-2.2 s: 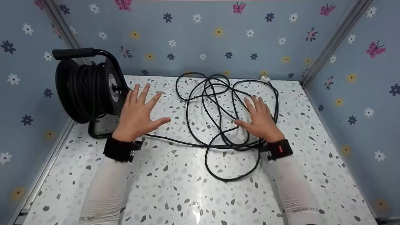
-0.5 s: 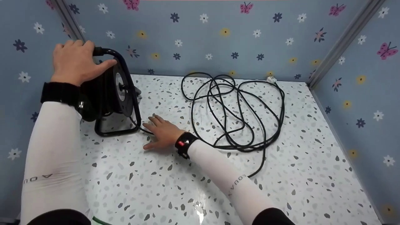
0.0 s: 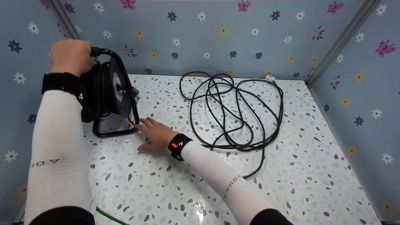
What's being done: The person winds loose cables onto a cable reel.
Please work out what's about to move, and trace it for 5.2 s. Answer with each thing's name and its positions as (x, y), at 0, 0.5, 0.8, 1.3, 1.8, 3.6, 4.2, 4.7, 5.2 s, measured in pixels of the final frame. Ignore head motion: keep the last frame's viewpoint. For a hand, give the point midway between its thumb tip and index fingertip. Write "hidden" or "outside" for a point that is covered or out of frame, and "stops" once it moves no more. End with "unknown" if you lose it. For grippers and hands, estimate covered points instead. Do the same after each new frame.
black cable reel: (105, 89) (107, 92) (106, 96) (113, 101) (136, 107) (183, 111) (187, 110) stops
left hand: (86, 57) (86, 59) (86, 61) (98, 70) (124, 77) (181, 69) (190, 69) (173, 73) (159, 105)
right hand: (132, 134) (129, 131) (136, 130) (152, 128) (173, 122) (206, 115) unknown

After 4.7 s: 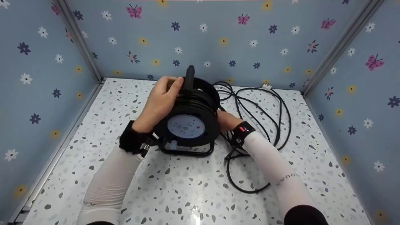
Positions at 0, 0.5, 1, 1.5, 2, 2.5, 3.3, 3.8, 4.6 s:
left hand: (177, 78) (162, 109) (165, 138) (178, 144) stops
right hand: (208, 121) (206, 120) (207, 121) (207, 121) (212, 115) (220, 104) (216, 121) (224, 108) (217, 112)

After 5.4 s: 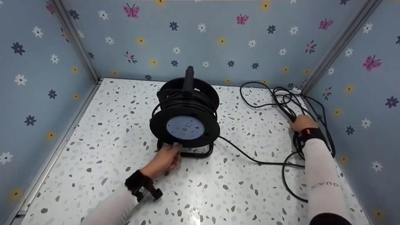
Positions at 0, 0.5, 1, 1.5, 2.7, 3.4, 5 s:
black cable with white plug: (296, 125) (299, 128) stops
left hand: (177, 147) (177, 148) (179, 147) (180, 146) (179, 148) (175, 145) (162, 116)
right hand: (287, 123) (255, 108) (213, 138) (216, 136) (243, 126) (243, 130) (206, 131)

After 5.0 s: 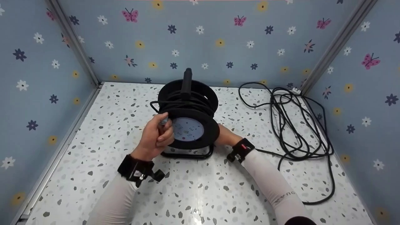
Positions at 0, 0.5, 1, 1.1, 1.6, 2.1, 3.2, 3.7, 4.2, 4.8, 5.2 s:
black cable with white plug: (298, 130) (296, 130) (295, 130) (295, 130) (292, 129) (288, 126) (283, 123) (290, 128) (290, 128) (283, 126) (281, 124)
left hand: (162, 118) (174, 114) (181, 116) (182, 116) (182, 117) (181, 117) (184, 118) (186, 119) (200, 121) (217, 138) (210, 147)

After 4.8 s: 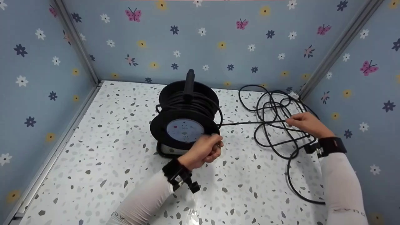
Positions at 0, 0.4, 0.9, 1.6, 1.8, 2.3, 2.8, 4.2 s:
left hand: (217, 140) (210, 149) (197, 152) (181, 152) (180, 152) (181, 145) (183, 144) (156, 116)
right hand: (287, 122) (271, 124) (260, 126) (255, 128) (256, 129) (255, 127) (256, 130) (216, 128)

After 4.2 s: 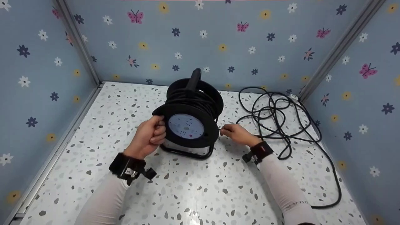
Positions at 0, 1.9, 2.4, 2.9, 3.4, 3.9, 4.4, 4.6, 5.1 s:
black cable with white plug: (281, 125) (283, 123) (287, 126) (289, 128) (291, 126) (290, 125) (289, 125) (288, 125) (284, 123)
left hand: (158, 117) (168, 111) (168, 110) (170, 111) (173, 112) (193, 117) (211, 129) (213, 136) (208, 147)
right hand: (216, 130) (298, 103) (307, 112) (317, 109) (327, 101) (311, 108) (296, 114) (290, 116) (274, 119)

